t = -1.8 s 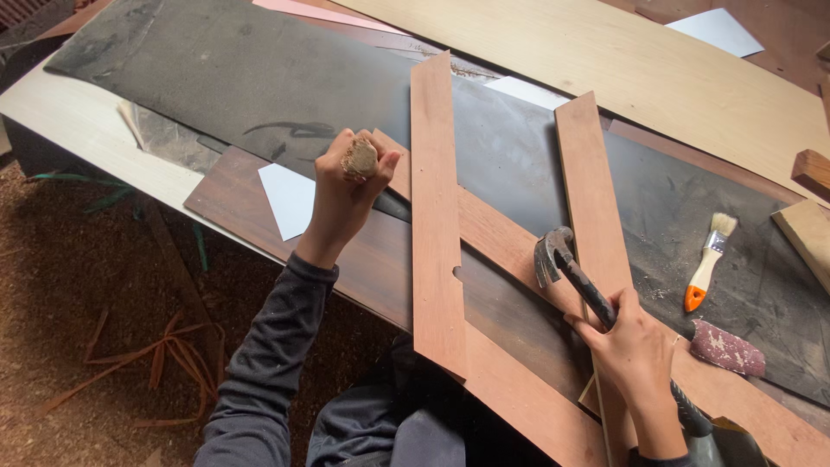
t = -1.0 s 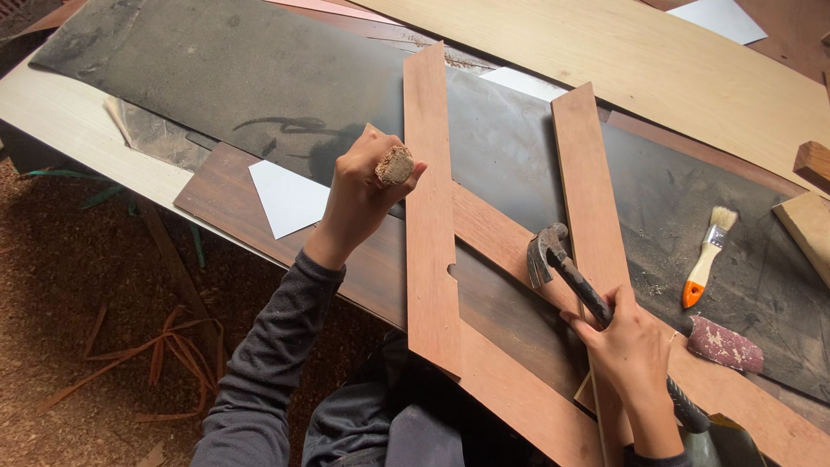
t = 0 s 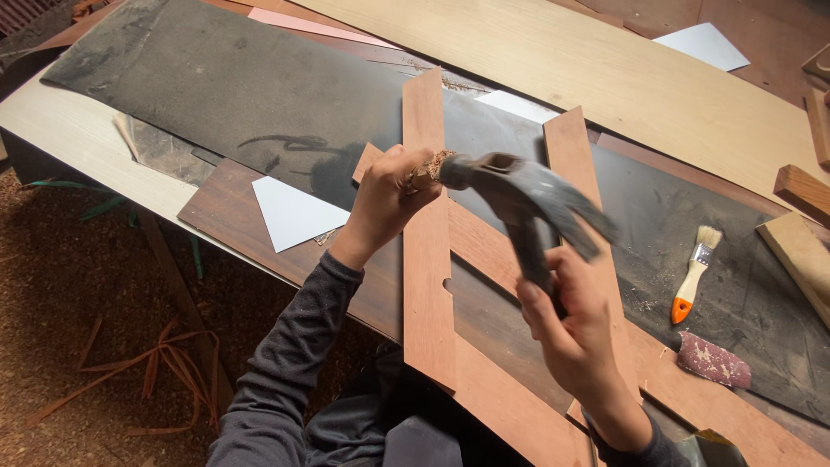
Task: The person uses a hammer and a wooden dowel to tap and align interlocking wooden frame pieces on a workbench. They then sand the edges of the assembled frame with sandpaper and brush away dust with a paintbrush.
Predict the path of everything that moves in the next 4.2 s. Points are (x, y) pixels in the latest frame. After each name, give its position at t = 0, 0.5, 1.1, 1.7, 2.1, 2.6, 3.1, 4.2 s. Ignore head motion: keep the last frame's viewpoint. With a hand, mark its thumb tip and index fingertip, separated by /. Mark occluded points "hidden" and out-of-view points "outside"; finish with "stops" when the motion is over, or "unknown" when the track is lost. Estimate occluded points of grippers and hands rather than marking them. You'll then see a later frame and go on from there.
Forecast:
claw hammer with black handle: (525, 233) (631, 236) (515, 229) (663, 260) (517, 230) (501, 222) (566, 211) (559, 247)
wooden-handled chisel: (428, 171) (432, 170) (416, 169) (428, 173) (421, 168) (407, 169) (412, 162) (314, 139)
left hand: (444, 184)/(432, 173) (447, 181)/(431, 174) (431, 179)/(421, 172) (441, 187)/(430, 162) (438, 182)/(420, 173) (433, 177)/(423, 168) (428, 177)/(420, 150) (354, 149)/(338, 150)
right hand: (524, 283)/(528, 287) (559, 276)/(555, 283) (515, 281)/(522, 285) (581, 294)/(573, 273) (517, 281)/(523, 288) (500, 270)/(509, 267) (520, 268)/(535, 244) (554, 297)/(557, 304)

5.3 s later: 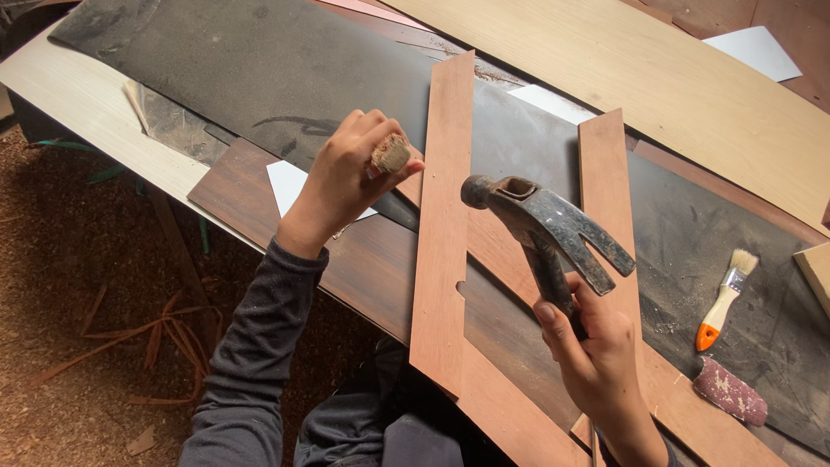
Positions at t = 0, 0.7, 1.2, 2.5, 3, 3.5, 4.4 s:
claw hammer with black handle: (545, 259) (533, 248) (501, 186) (502, 159) (537, 173) (502, 163) (578, 261)
wooden-handled chisel: (389, 157) (395, 117) (412, 128) (408, 135) (417, 128) (415, 132) (297, 159)
left hand: (428, 174)/(399, 150) (428, 138)/(405, 117) (441, 139)/(430, 117) (435, 140)/(432, 116) (438, 138)/(429, 125) (433, 144)/(423, 125) (329, 150)/(317, 150)
right hand: (540, 302)/(542, 307) (531, 292)/(539, 272) (497, 233)/(505, 223) (507, 222)/(527, 224) (531, 232)/(544, 242) (507, 224)/(519, 235) (571, 300)/(577, 312)

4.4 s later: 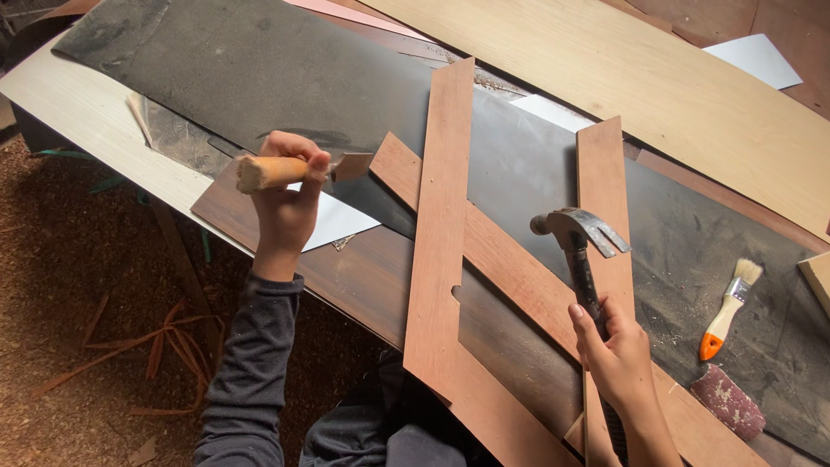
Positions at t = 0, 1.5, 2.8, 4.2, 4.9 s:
claw hammer with black handle: (580, 269) (575, 288) (632, 242) (736, 305) (568, 215)
wooden-handled chisel: (296, 170) (380, 199) (458, 166) (454, 171) (460, 172)
left hand: (328, 161)/(316, 161) (429, 211)/(401, 201) (474, 189)/(466, 169) stops
right hand: (573, 308)/(579, 321) (571, 324)/(577, 337) (620, 311)/(605, 304) (645, 327)/(615, 302) (562, 270)/(557, 271)

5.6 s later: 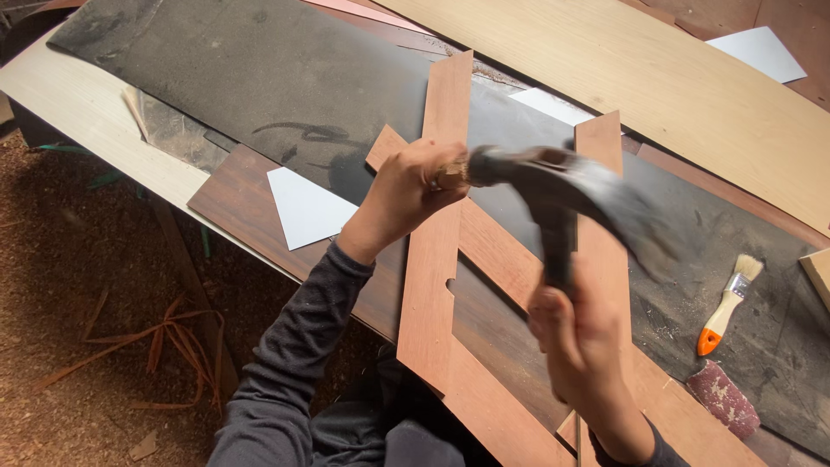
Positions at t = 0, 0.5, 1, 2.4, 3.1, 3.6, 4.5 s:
claw hammer with black handle: (558, 227) (558, 222) (587, 253) (605, 316) (621, 317) (621, 314) (592, 314)
wooden-handled chisel: (447, 171) (444, 165) (361, 146) (378, 266) (394, 236) (395, 228) (443, 247)
left hand: (472, 185)/(459, 171) (466, 181)/(454, 162) (394, 146)/(387, 157) (425, 255)/(410, 252) (439, 246)/(440, 227) (436, 237)/(438, 217) (476, 240)/(459, 240)
right hand: (560, 289)/(547, 276) (563, 285)/(553, 292) (585, 297)/(575, 312) (575, 362)/(625, 353) (593, 352)/(637, 353) (604, 341)/(638, 351) (568, 363)/(563, 365)

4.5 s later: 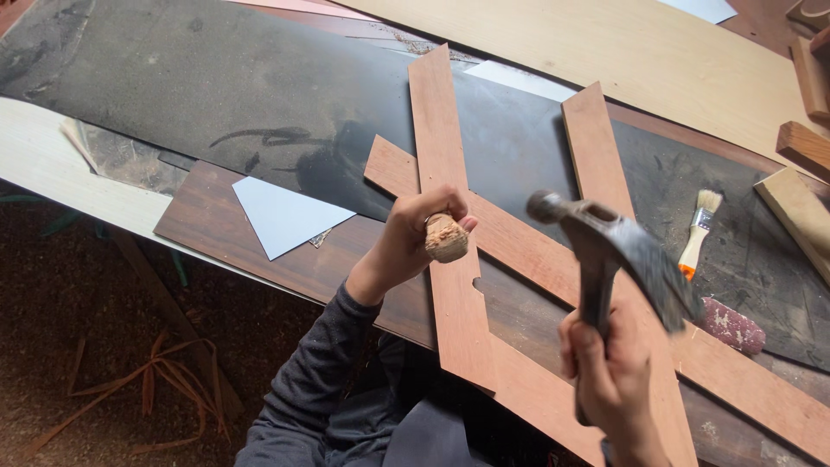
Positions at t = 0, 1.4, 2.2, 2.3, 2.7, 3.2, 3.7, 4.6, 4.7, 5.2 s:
claw hammer with black handle: (598, 275) (531, 318) (539, 329) (535, 333) (532, 337) (597, 408) (546, 338) (543, 312) (538, 306) (523, 293)
wooden-handled chisel: (444, 236) (451, 223) (451, 232) (463, 226) (456, 230) (470, 230) (464, 228) (393, 172) (398, 175) (393, 169)
left hand: (476, 224)/(458, 226) (488, 240)/(471, 231) (488, 245)/(472, 236) (487, 242)/(473, 234) (485, 241)/(479, 236) (486, 244)/(471, 234) (497, 239)/(476, 232) (427, 165)/(419, 184) (434, 168)/(425, 186) (429, 161)/(421, 178)
right hand: (584, 327)/(578, 329) (518, 359)/(531, 327) (517, 373)/(523, 355) (511, 374)/(515, 361) (507, 379)/(517, 362) (549, 428)/(562, 406) (522, 380)/(540, 342) (521, 355)/(521, 363) (519, 350)/(519, 358) (507, 337)/(514, 326)

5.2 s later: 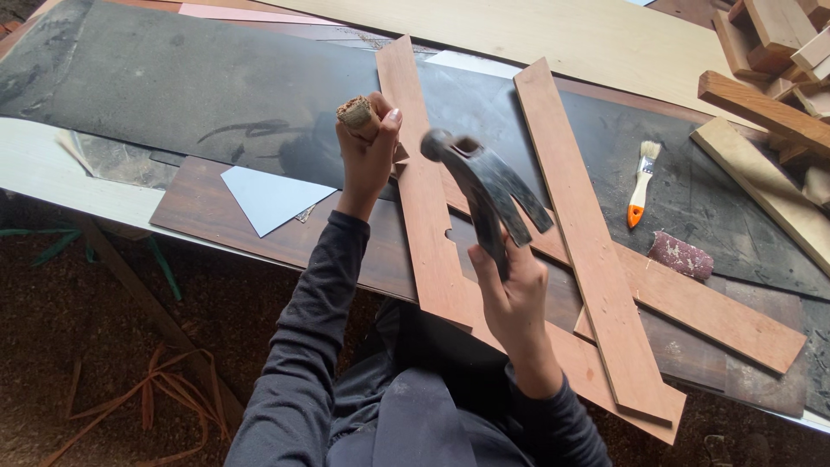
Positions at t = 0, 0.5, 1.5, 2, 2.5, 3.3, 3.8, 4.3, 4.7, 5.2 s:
claw hammer with black handle: (484, 208) (429, 145) (421, 149) (422, 140) (437, 115) (483, 118) (478, 130) (473, 136) (432, 145) (409, 153)
wooden-handled chisel: (364, 125) hidden hidden hidden (365, 115) (305, 112) (330, 131) (341, 133) hidden hidden
left hand: (395, 115)/(390, 131) (405, 123)/(390, 152) (396, 123)/(398, 122) (394, 123)/(398, 130) (395, 118)/(381, 144) (327, 88)/(324, 117) (357, 112)/(356, 138) (371, 116)/(370, 144) (392, 123)/(382, 156) (395, 131)/(386, 128)
right hand: (475, 245)/(480, 240) (445, 190)/(485, 172) (453, 194)/(486, 160) (439, 183)/(476, 152) (456, 160)/(480, 101) (497, 168)/(532, 156) (488, 173)/(524, 160) (481, 179)/(513, 162) (451, 186)/(485, 163) (432, 194)/(467, 170)

